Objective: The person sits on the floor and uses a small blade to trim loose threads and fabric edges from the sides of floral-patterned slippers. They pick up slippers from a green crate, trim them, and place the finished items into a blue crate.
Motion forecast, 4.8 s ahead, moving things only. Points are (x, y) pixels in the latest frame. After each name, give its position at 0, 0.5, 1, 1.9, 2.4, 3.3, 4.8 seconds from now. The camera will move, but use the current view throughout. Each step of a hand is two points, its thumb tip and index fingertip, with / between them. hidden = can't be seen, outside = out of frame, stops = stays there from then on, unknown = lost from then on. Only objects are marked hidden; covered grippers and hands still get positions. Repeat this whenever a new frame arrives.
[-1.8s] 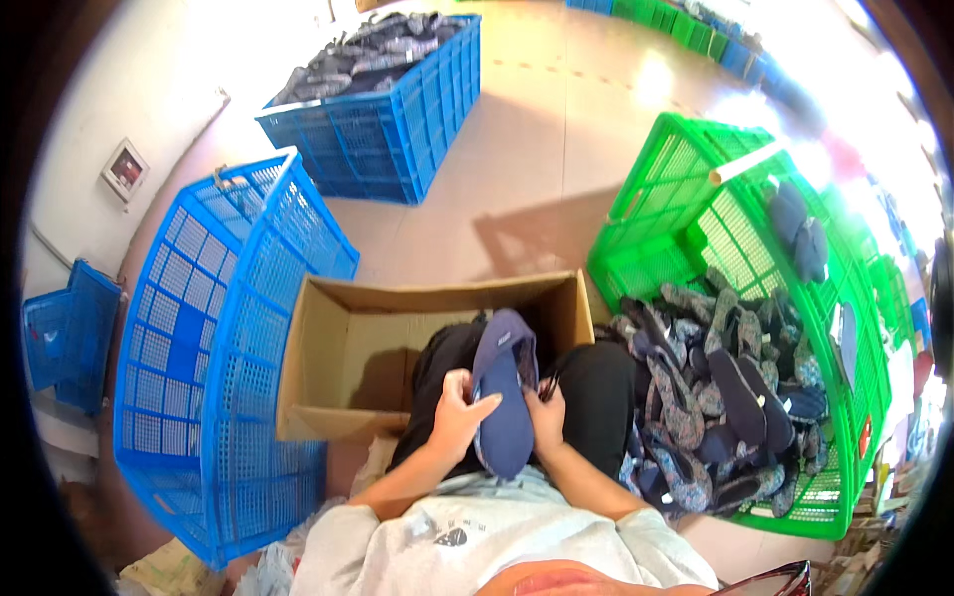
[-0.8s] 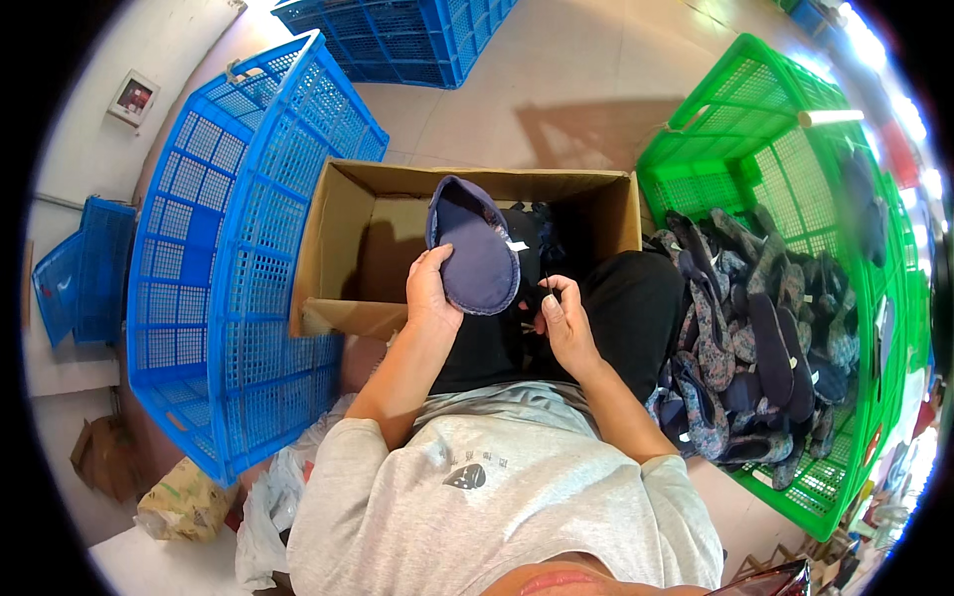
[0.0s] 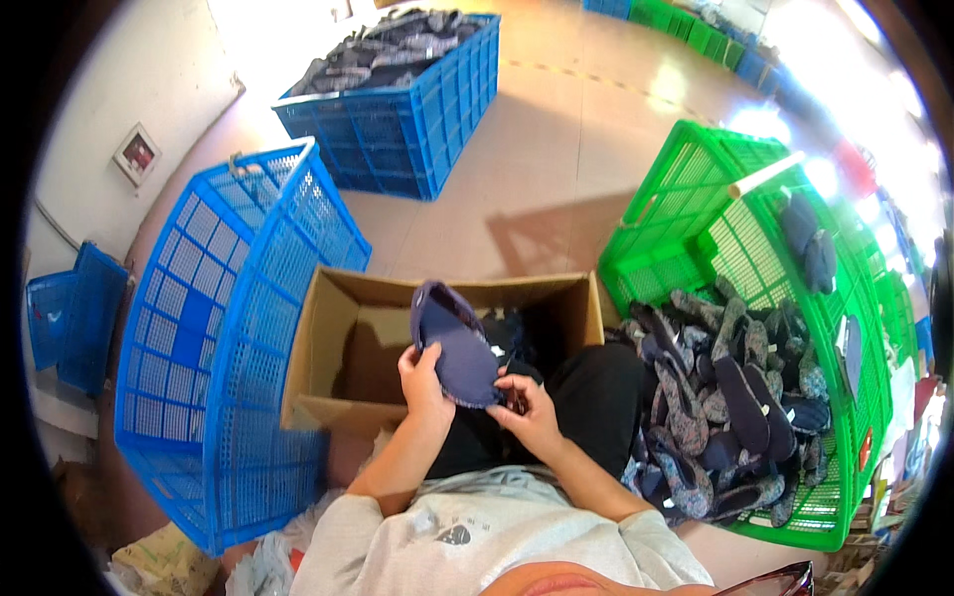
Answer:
navy slipper with floral lining: (455, 346) (456, 344) (456, 344) (457, 343) (458, 343) (458, 344) (517, 397)
left hand: (437, 344)/(424, 341) (435, 345)/(424, 341) (437, 345)/(425, 343) (439, 345)/(429, 345) (439, 345)/(434, 346) (435, 345)/(437, 346) (500, 372)/(515, 374)
right hand: (490, 412)/(499, 386) (490, 411)/(498, 388) (490, 411)/(498, 389) (493, 413)/(500, 390) (493, 413)/(499, 390) (490, 410)/(497, 389) (524, 416)/(534, 380)

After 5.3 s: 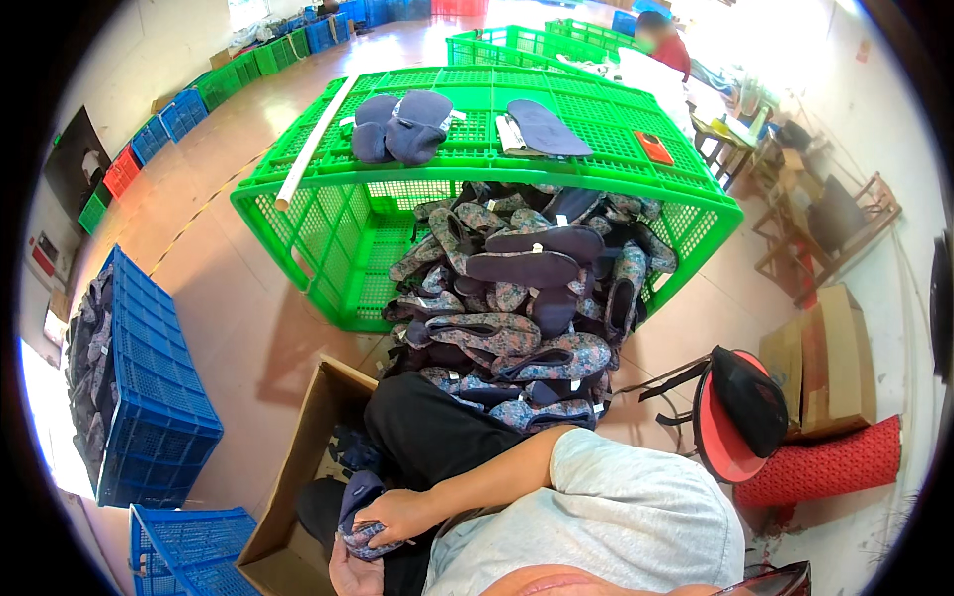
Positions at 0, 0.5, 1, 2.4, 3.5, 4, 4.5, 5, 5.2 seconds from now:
navy slipper with floral lining: (364, 514) (366, 511) (353, 516) (348, 531) (354, 529) (345, 525) (353, 526) (343, 549) (347, 547)
left hand: (336, 534)/(346, 524) (336, 540)/(335, 540) (334, 545)/(318, 539) (323, 551)/(314, 545) (335, 532)/(322, 524) (311, 516)/(304, 514) (320, 528)/(319, 528) (280, 567)/(262, 537) (281, 555)/(266, 536)
right hand: (375, 545)/(361, 529) (356, 533)/(353, 517) (328, 526)/(336, 518) (345, 523)/(346, 510) (378, 512)/(350, 501) (364, 513)/(341, 507) (372, 516)/(353, 511) (383, 516)/(369, 518) (376, 513)/(364, 512)

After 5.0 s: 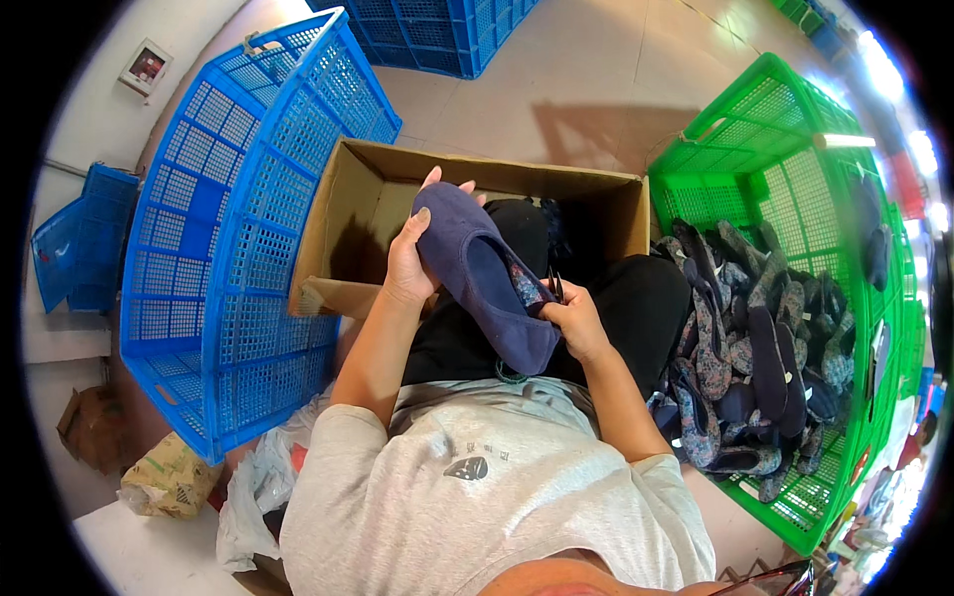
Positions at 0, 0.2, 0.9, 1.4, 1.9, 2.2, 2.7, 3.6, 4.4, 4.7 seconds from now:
navy slipper with floral lining: (483, 279) (486, 281) (516, 279) (560, 292) (206, 130) hidden hidden hidden hidden hidden
small black thread snips: (556, 288) (557, 290) (627, 282) (693, 288) (675, 289) (671, 292) (701, 349) (718, 384) (657, 312) (580, 332)
navy slipper with floral lining: (710, 340) (710, 340) (710, 340) (710, 340) (710, 340) (710, 340) (710, 340) (703, 334) (611, 245) (484, 309)
left hand: (428, 210)/(444, 170) (438, 203)/(443, 173) (434, 207)/(440, 209) (473, 255)/(488, 242) (218, 174)/(213, 162) (375, 204)/(380, 186) (497, 259)/(505, 250) (515, 259)/(524, 253) (574, 224)/(555, 180) (517, 296)/(527, 244)
right hand: (539, 311)/(529, 294) (543, 304)/(535, 288) (593, 272)/(593, 263) (667, 272)/(666, 264) (687, 273)/(684, 264) (686, 274)/(683, 265) (689, 334)/(693, 328) (702, 380)/(721, 380) (627, 309)/(628, 305) (560, 332)/(548, 333)

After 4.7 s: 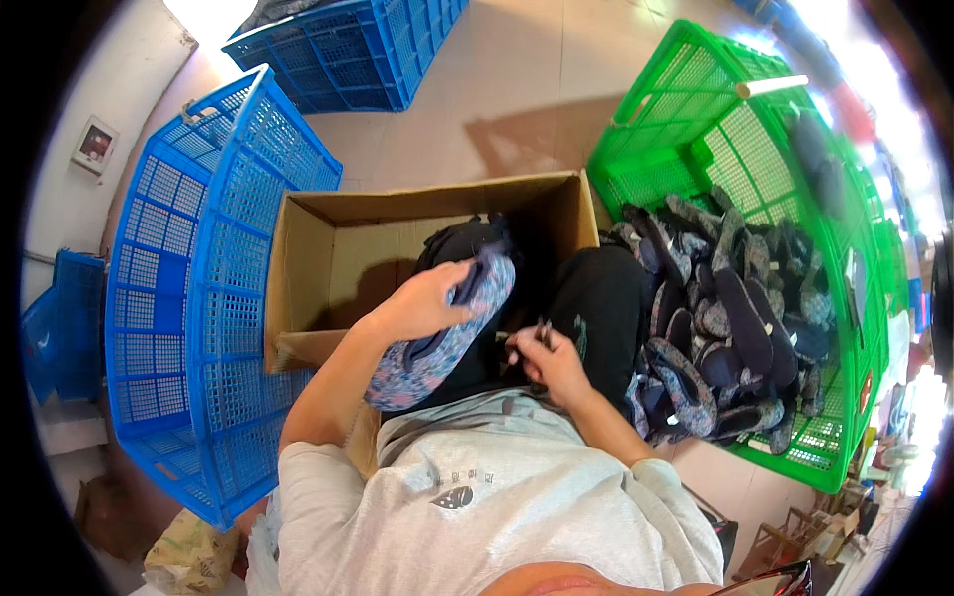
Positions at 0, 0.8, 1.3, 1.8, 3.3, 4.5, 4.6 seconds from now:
small black thread snips: (543, 334) (533, 304) (526, 290) (502, 302) (528, 300) (508, 310) (508, 310)
navy slipper with floral lining: (443, 331) (446, 365) (453, 358) (457, 364) (439, 367) stops
left hand: (473, 312)/(473, 260) (482, 320)/(481, 303) (479, 289)/(475, 297) (488, 292)/(481, 295) (496, 317)/(492, 317) (504, 290)/(497, 301) (505, 291)/(498, 302)
right hand: (523, 338)/(512, 342) (510, 306)/(508, 304) (531, 291)/(525, 294) (505, 310)/(514, 303) (497, 315)/(505, 291) (509, 313)/(505, 321) (509, 313)/(506, 321)

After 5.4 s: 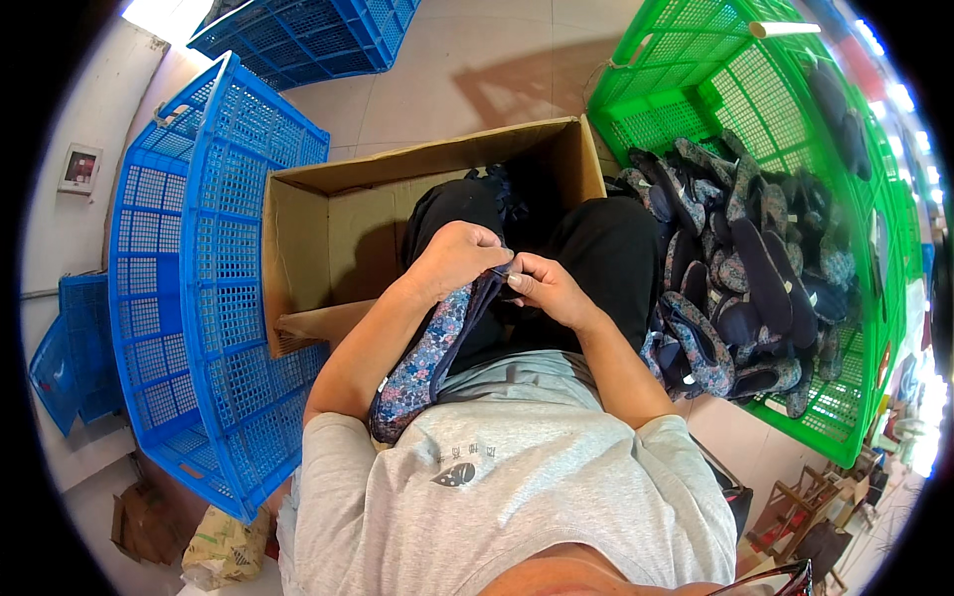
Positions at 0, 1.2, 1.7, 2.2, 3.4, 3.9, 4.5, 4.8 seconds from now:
small black thread snips: (508, 274) (518, 279) (499, 286) (494, 285) (513, 272) (507, 283) (518, 279) (584, 249)
navy slipper with floral lining: (437, 346) (431, 357) (436, 345) (440, 345) (454, 335) (457, 337) (456, 336) (461, 318)
left hand: (505, 255)/(496, 268) (484, 300)/(479, 288) (464, 293)/(466, 280) (467, 292)/(468, 281) (482, 288)/(483, 279) (483, 287)/(483, 280) (490, 287)/(491, 281) (485, 256)/(477, 253)
right hand: (508, 278)/(515, 288) (500, 296)/(499, 274) (501, 292)/(491, 287) (498, 289)/(492, 288) (517, 273)/(510, 285) (515, 285)/(506, 283) (510, 293)/(496, 272) (547, 257)/(550, 257)

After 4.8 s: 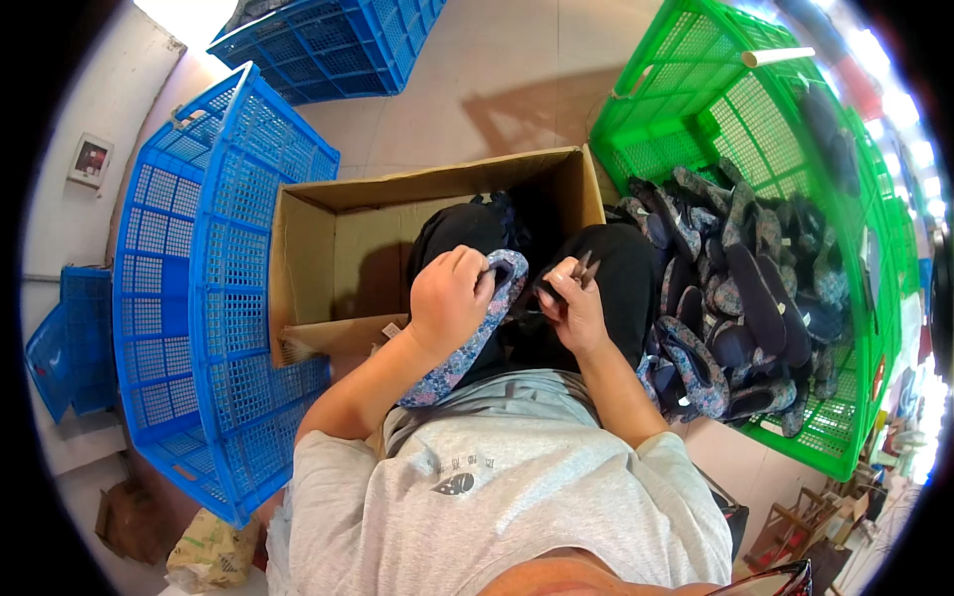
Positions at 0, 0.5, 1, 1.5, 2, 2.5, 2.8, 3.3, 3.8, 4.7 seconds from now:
small black thread snips: (583, 271) (531, 223) (522, 231) (527, 292) (515, 277) (544, 276) (524, 276) (522, 290) (519, 296) (526, 291)
navy slipper with floral lining: (465, 334) (474, 306) (475, 320) (485, 355) (495, 346) (475, 297) (464, 300) (465, 306) (462, 307) (429, 250)
left hand: (490, 275)/(482, 272) (496, 237)/(495, 220) (475, 253)/(487, 222) (474, 329)/(468, 328) (486, 315)/(516, 314) (480, 267)/(492, 247) (483, 256)/(492, 263) (445, 281)/(441, 266) (416, 276)/(414, 270) (393, 238)/(394, 239)
right hand: (548, 278)/(551, 279) (513, 247)/(520, 204) (516, 247)/(512, 223) (518, 327)/(496, 304) (497, 302)/(493, 301) (518, 280)/(513, 273) (495, 297)/(501, 283) (491, 300)/(499, 292) (496, 301)/(507, 306) (491, 307)/(497, 280)

